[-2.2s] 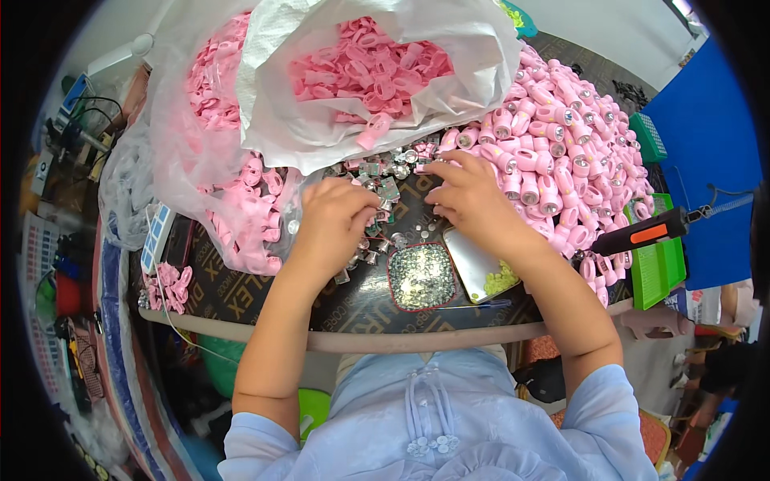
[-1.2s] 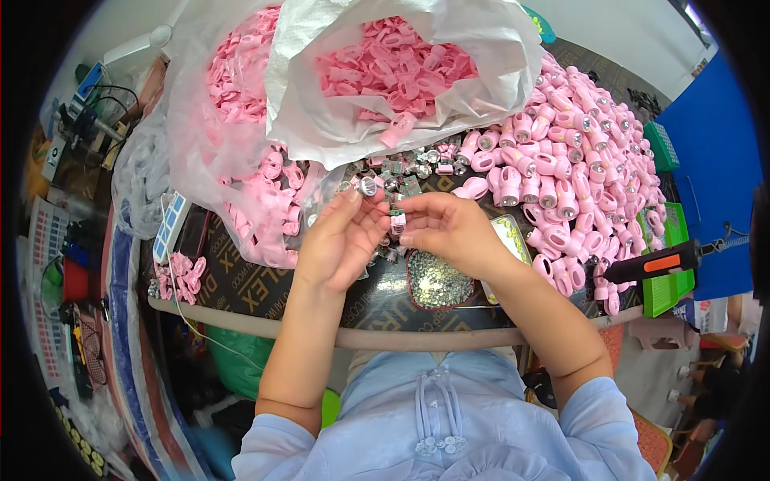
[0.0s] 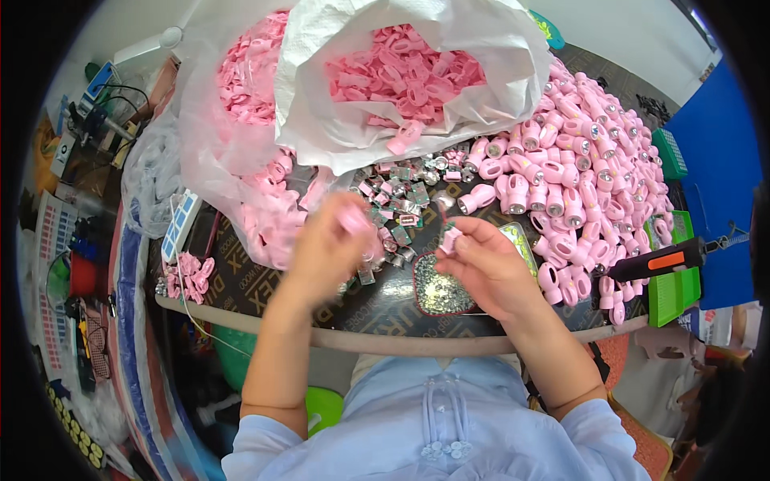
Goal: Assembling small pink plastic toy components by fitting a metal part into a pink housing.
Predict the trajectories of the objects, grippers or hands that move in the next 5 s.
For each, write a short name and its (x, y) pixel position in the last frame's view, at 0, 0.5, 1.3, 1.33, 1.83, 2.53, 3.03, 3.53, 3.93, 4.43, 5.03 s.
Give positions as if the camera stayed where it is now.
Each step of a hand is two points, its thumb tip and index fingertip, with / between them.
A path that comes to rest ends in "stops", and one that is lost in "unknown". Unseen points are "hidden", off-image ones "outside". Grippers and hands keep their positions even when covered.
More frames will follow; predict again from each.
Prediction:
LED battery module with silver reflector: (450, 239) (441, 262) (432, 262) (431, 261) (440, 261) (441, 264) (449, 260) (435, 259) (436, 262) (429, 256) (447, 269)
pink flashlight housing base half: (354, 220) (429, 262) (424, 261) (424, 261) (433, 263) (423, 277) (426, 272) (424, 266) (427, 269) (415, 262) (440, 270)
left hand: (365, 228)/(358, 205) (423, 258)/(435, 246) (418, 258)/(428, 247) (418, 257)/(428, 246) (424, 264)/(433, 251) (415, 263)/(429, 239) (437, 272)/(438, 264) (433, 266)/(434, 251) (442, 274)/(439, 255) (429, 265)/(428, 247) (434, 267)/(439, 253)
right hand: (458, 241)/(446, 225) (444, 267)/(439, 253) (443, 272)/(434, 250) (443, 272)/(435, 249) (452, 280)/(449, 252) (467, 253)/(459, 254) (466, 259)/(459, 258) (450, 270)/(453, 261) (451, 272)/(452, 265) (521, 243)/(520, 241) (468, 281)/(470, 274)

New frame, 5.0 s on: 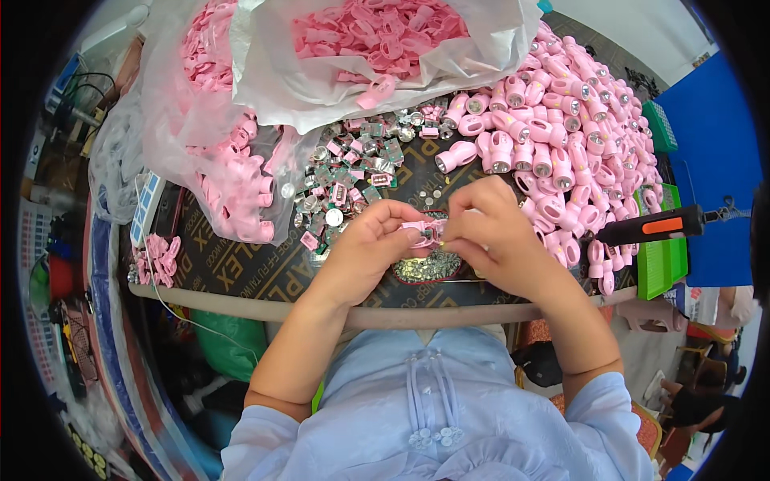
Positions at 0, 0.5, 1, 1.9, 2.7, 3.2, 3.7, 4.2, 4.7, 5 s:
LED battery module with silver reflector: (430, 232) (430, 225) (408, 214) (380, 200) (379, 203) hidden hidden hidden hidden hidden
pink flashlight housing base half: (421, 233) (417, 230) (403, 216) (381, 204) (377, 205) (390, 224) (404, 228) (402, 218) stops
pink flashlight housing cover half: (377, 91) (377, 91) (377, 91) (398, 82) (416, 183) (409, 206) (404, 218) (401, 209) (403, 211) (400, 206)
tiny yellow switch button: (442, 243) hidden hidden hidden hidden hidden hidden (408, 223) (412, 225) (407, 220)
left hand: (415, 229)/(420, 215) (417, 229)/(421, 216) (400, 214)/(405, 201) (383, 227)/(374, 188) (379, 227)/(366, 187) (401, 240)/(390, 191) (404, 244)/(396, 195) (393, 229)/(392, 183) (398, 228)/(394, 185) (390, 224)/(390, 185)
right hand: (453, 245)/(455, 238) (438, 248)/(437, 240) (437, 243)/(425, 222) (391, 101)/(390, 79) (443, 180)/(422, 168) (436, 223)/(416, 189) (426, 236)/(409, 203) (420, 238)/(411, 196) (419, 234)/(412, 200) (417, 229)/(412, 194)

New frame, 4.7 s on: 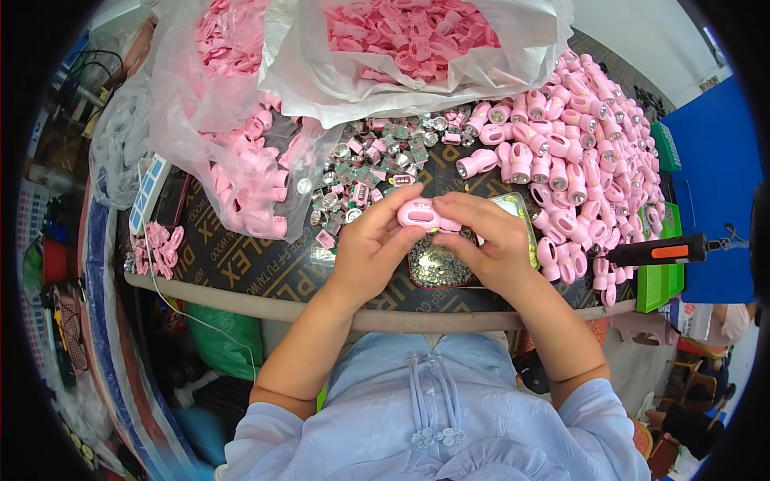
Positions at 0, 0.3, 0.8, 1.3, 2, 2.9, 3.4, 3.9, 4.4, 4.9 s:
pink flashlight housing base half: (427, 222) (425, 218) (424, 218) (430, 224) (487, 216) (472, 229) (469, 233) stops
pink flashlight housing cover half: (427, 215) (425, 210) (424, 209) (429, 218) (488, 211) (475, 225) stops
tiny yellow switch button: (434, 230) (430, 224) (429, 223) (434, 228) (497, 225) (477, 237) stops
left hand: (419, 231)/(418, 188) (412, 227)/(415, 188) (408, 223)/(412, 185) (413, 230)/(418, 194) (428, 249)/(433, 237) (428, 237)/(429, 231) (426, 238)/(432, 229) (420, 232)/(424, 224) (429, 232)/(437, 227) (434, 236)/(433, 234)
right hand: (440, 239)/(438, 204) (438, 233)/(439, 199) (439, 234)/(439, 199) (435, 239)/(434, 197) (484, 243)/(492, 196) (470, 248)/(477, 209) (470, 251)/(472, 213) (473, 251)/(475, 213) (472, 250)/(473, 214) (467, 250)/(468, 215)

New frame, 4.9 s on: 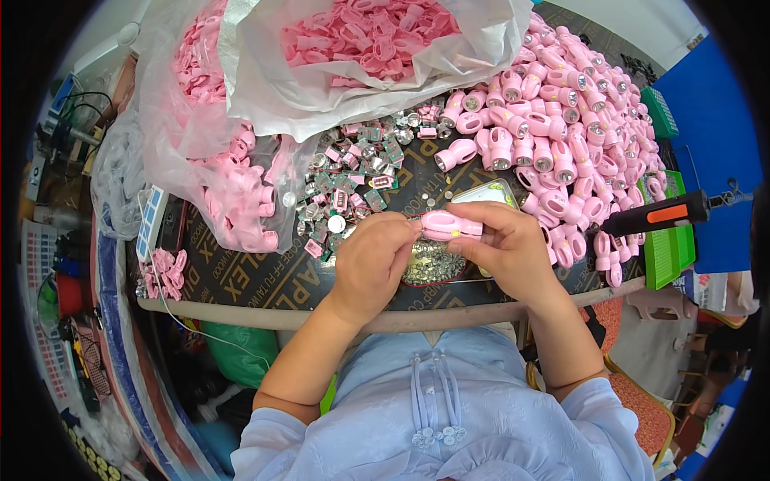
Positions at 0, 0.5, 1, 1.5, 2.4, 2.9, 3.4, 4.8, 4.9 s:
pink flashlight housing base half: (450, 230) (465, 219) (450, 245) (520, 127) hidden hidden hidden hidden hidden
pink flashlight housing cover half: (450, 224) (465, 214) (450, 238) (520, 124) hidden hidden hidden hidden hidden
tiny yellow switch button: (455, 233) (473, 225) (449, 240) hidden hidden hidden hidden hidden hidden
LED battery module with silver reflector: hidden hidden hidden hidden (373, 181) (402, 203) (433, 209) (450, 245) (451, 235)
left hand: (414, 234)/(411, 232) (418, 239)/(422, 220) (438, 257)/(442, 221) (401, 233)/(388, 183) (339, 179)/(345, 167) (353, 164)/(361, 152) (421, 211)/(428, 197) (243, 158)/(238, 158) (266, 173)/(259, 173)
right hand: (451, 245)/(447, 209) (465, 234)/(468, 200) (456, 254)/(455, 224) (520, 149)/(527, 136) (408, 220)/(401, 184) (405, 213)/(399, 203) (436, 212)/(421, 207) (465, 247)/(441, 237) (465, 237)/(442, 231)

